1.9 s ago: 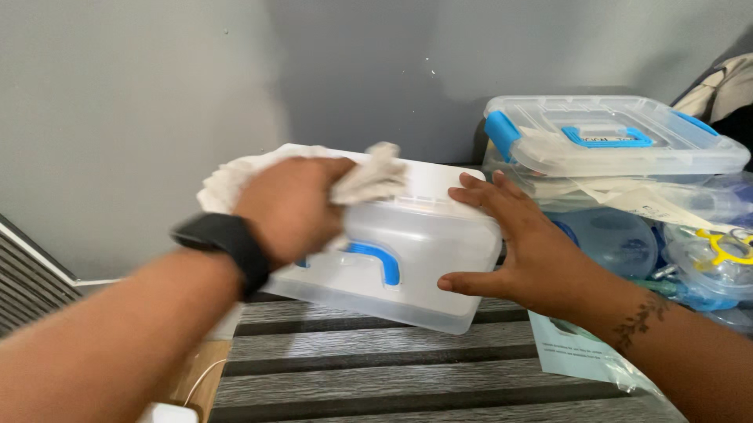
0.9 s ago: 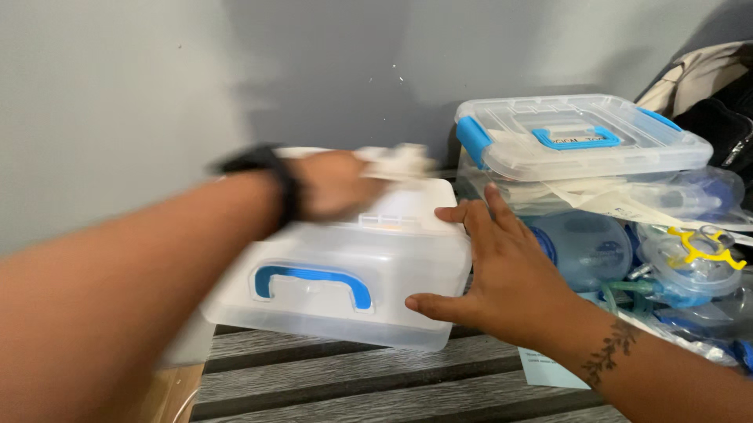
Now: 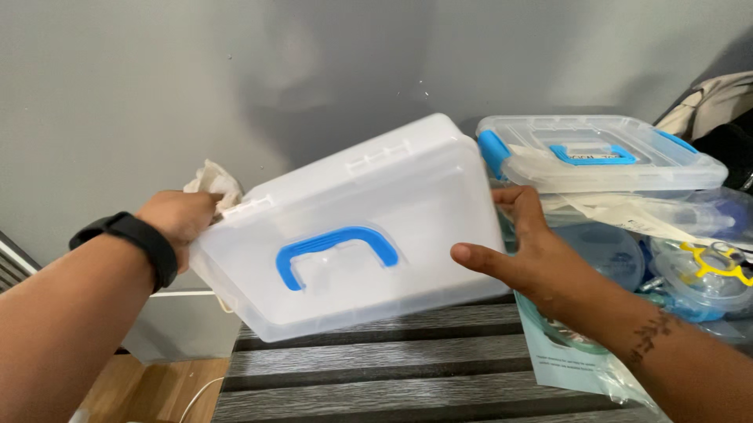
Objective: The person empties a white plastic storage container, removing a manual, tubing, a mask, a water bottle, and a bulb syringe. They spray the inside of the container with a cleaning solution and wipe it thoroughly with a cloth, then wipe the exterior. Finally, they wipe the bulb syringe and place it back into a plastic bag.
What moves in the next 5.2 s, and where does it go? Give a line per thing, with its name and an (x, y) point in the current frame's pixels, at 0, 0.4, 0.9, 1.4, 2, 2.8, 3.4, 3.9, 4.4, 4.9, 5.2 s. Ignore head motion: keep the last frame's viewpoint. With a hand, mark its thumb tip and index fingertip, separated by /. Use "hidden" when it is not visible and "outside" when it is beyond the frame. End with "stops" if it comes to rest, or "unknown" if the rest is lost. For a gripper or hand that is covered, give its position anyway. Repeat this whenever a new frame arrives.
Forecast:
white plastic container with clear lid and blue handle: (347, 233) (367, 232) (368, 265) (368, 279) (335, 271) (366, 267) (368, 239) (375, 206) (403, 241) (401, 235) (365, 217)
off-white cleaning cloth: (214, 188) (218, 170) (287, 152) (392, 213) (468, 257) (213, 212) (219, 182) (286, 62) (371, 55) (356, 63) (225, 115)
left hand: (218, 204)/(226, 210) (229, 164)/(249, 174) (288, 189)/(281, 176) (397, 274)/(409, 207) (457, 329)/(460, 247) (234, 211)/(265, 224) (244, 175)/(276, 194) (290, 70)/(308, 96) (364, 98)/(368, 106) (341, 109)/(352, 127) (237, 140)/(255, 152)
right hand: (459, 246)/(495, 198) (488, 162)/(468, 202) (452, 215)/(469, 229) (467, 220)/(466, 220) (446, 214)/(447, 229) (457, 218)/(453, 238) (487, 200)/(472, 222) (490, 242)/(472, 251) (471, 122)/(465, 56) (471, 131)/(453, 65) (484, 210)/(487, 199)

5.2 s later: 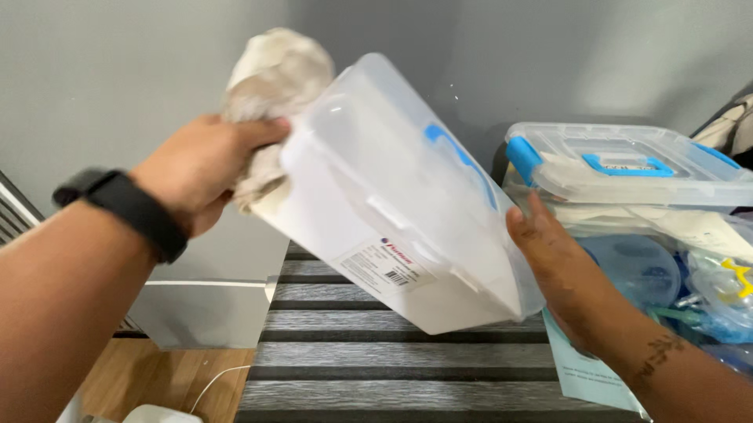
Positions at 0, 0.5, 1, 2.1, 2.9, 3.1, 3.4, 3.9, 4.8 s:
white plastic container with clear lid and blue handle: (394, 206) (403, 251) (403, 249) (407, 257) (407, 261) (403, 262) (399, 259) (392, 259) (402, 258)
off-white cleaning cloth: (273, 100) (266, 219) (333, 138) (339, 187) (306, 150) (315, 145) (369, 161) (376, 184) (318, 173)
left hand: (283, 123)/(295, 137) (277, 210)/(288, 226) (319, 176)/(318, 179) (319, 211)/(331, 173) (293, 155)/(307, 170) (308, 147)/(318, 162) (363, 185)/(357, 180) (361, 207)/(362, 195) (314, 205)/(303, 199)
right hand: (511, 206)/(512, 199) (485, 219)/(499, 225) (465, 292)/(484, 221) (446, 203)/(475, 204) (402, 194)/(405, 176) (407, 220)/(412, 199) (416, 267)/(429, 186) (417, 285)/(450, 193) (421, 283)/(424, 171)

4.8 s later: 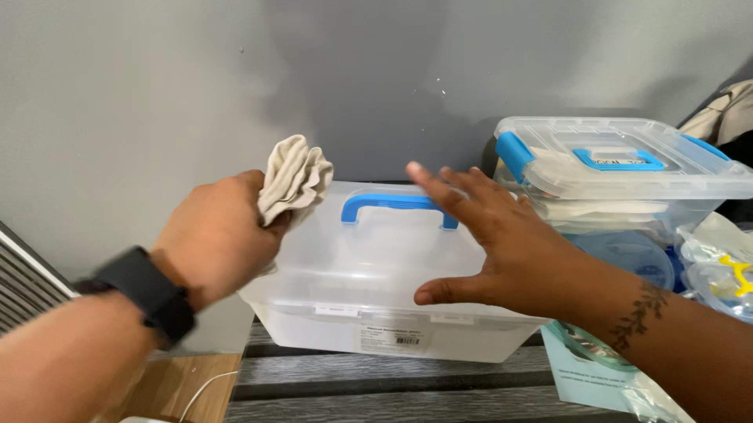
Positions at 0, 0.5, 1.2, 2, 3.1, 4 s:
white plastic container with clear lid and blue handle: (394, 273) (395, 274) (375, 277) (382, 277) (390, 261) (390, 256)
off-white cleaning cloth: (294, 182) (298, 178) (425, 242) (418, 266) (270, 205) (233, 191)
left hand: (293, 218)/(280, 212) (292, 215)/(279, 216) (459, 319)/(477, 250) (432, 353)/(464, 274) (263, 225)/(267, 218) (241, 193)/(250, 210)
right hand: (416, 300)/(413, 174) (416, 297)/(429, 197) (481, 318)/(454, 219) (497, 338)/(467, 234) (480, 319)/(470, 241) (490, 273)/(471, 225)

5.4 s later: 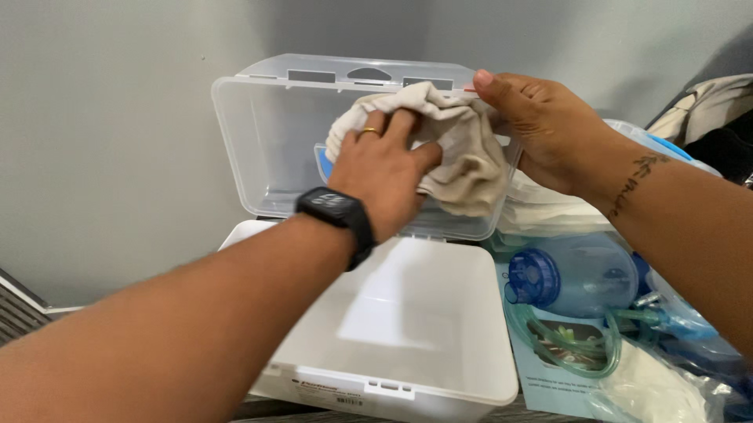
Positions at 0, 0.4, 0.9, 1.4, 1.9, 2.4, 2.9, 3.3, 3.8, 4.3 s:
white plastic container with clear lid and blue handle: (382, 264) (359, 264) (346, 252) (361, 249) (346, 212) (360, 205) (391, 225) stops
off-white cleaning cloth: (435, 143) (300, 173) (473, 212) (292, 210) (236, 231) (253, 231) (252, 171) (461, 321) outside outside
left hand: (416, 190)/(435, 160) (287, 203)/(283, 178) (448, 255)/(462, 232) (274, 246)/(261, 227) (229, 229)/(228, 246) (252, 245)/(245, 253) (250, 175)/(262, 154) (409, 221)/(435, 218) (513, 286)/(510, 281) (602, 317)/(584, 310)
right hand: (486, 72)/(459, 100) (482, 82)/(463, 99) (483, 82)/(463, 104) (457, 67)/(450, 83) (427, 27)/(445, 50) (439, 37)/(493, 33) (558, 76)/(546, 75) (675, 265)/(649, 250) outside outside

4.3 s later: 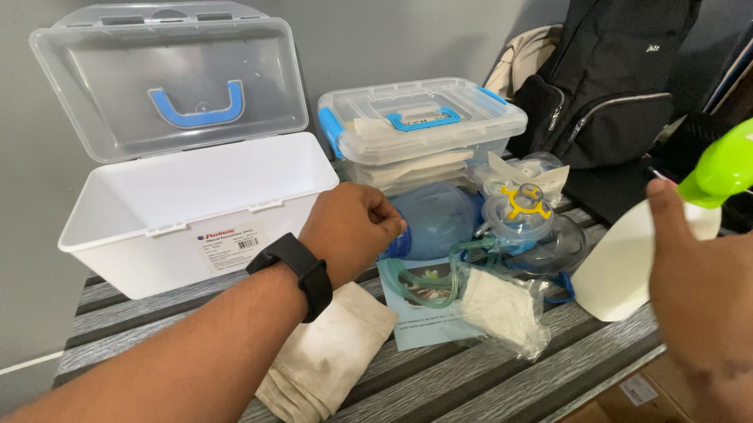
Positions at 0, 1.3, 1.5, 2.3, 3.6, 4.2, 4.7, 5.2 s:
off-white cleaning cloth: (329, 350) (78, 268) (141, 258) (381, 217) (281, 183) (196, 89) outside outside
white spray bottle with green trigger: (647, 241) (369, 313) (401, 305) (663, 217) (599, 251) hidden hidden hidden
clear and white plastic syringe pouch: (526, 180) (526, 180) (526, 180) (526, 180) (552, 121) (303, 213) (210, 241) (202, 230)
blue bulb syringe: hidden hidden hidden hidden (558, 81) (400, 107) (117, 153) (104, 183)
left hand: (401, 226)/(393, 227) (101, 214)/(154, 202) (148, 211)/(196, 201) (364, 185)/(387, 184) (261, 153)/(288, 153) (280, 137)/(251, 75) (79, 126)/(51, 53) (37, 111)/(44, 96)
right hand: (645, 209)/(696, 233) (312, 297)/(291, 264) (352, 279)/(331, 250) (669, 180)/(728, 170) (548, 116)/(550, 121) (278, 172)/(257, 177) (178, 240)/(165, 217) (181, 272)/(184, 227)

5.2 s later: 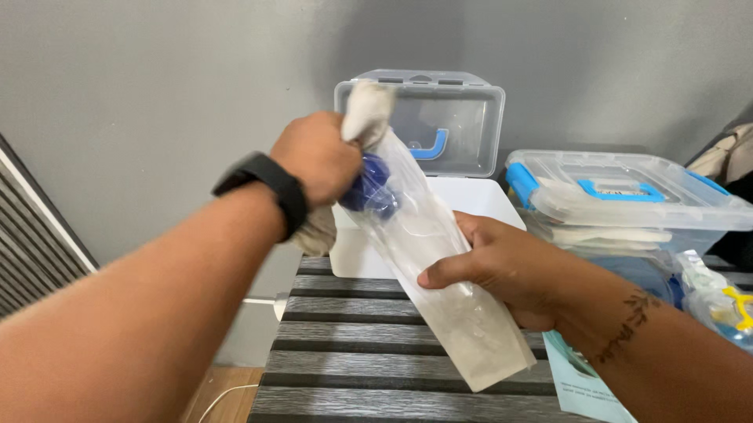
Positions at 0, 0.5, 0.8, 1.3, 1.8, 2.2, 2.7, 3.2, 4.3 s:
off-white cleaning cloth: (359, 129) (408, 182) (391, 151) (480, 197) (336, 197) (348, 168) (386, 265) (357, 274) (362, 252)
clear and white plastic syringe pouch: (433, 253) (455, 292) (448, 274) (432, 121) (492, 188) (478, 207) (495, 198) (462, 240) (489, 355)
blue bulb syringe: (382, 206) (402, 168) (413, 146) (430, 112) (470, 118) (434, 172) (475, 145) (415, 193) (500, 165)
left hand: (357, 155)/(357, 147) (423, 239)/(436, 187) (381, 202)/(387, 153) (472, 269)/(521, 207) (319, 138)/(335, 172) (371, 109)/(383, 121) (413, 203)/(422, 210) (427, 170)/(408, 191) (393, 218)/(358, 153)
right hand: (420, 279)/(411, 247) (427, 273)/(414, 241) (428, 236)/(412, 242) (493, 191)/(459, 199) (499, 181)/(475, 194) (486, 234)/(472, 224) (515, 220)/(498, 206) (485, 274)/(477, 219) (536, 121)/(501, 155)

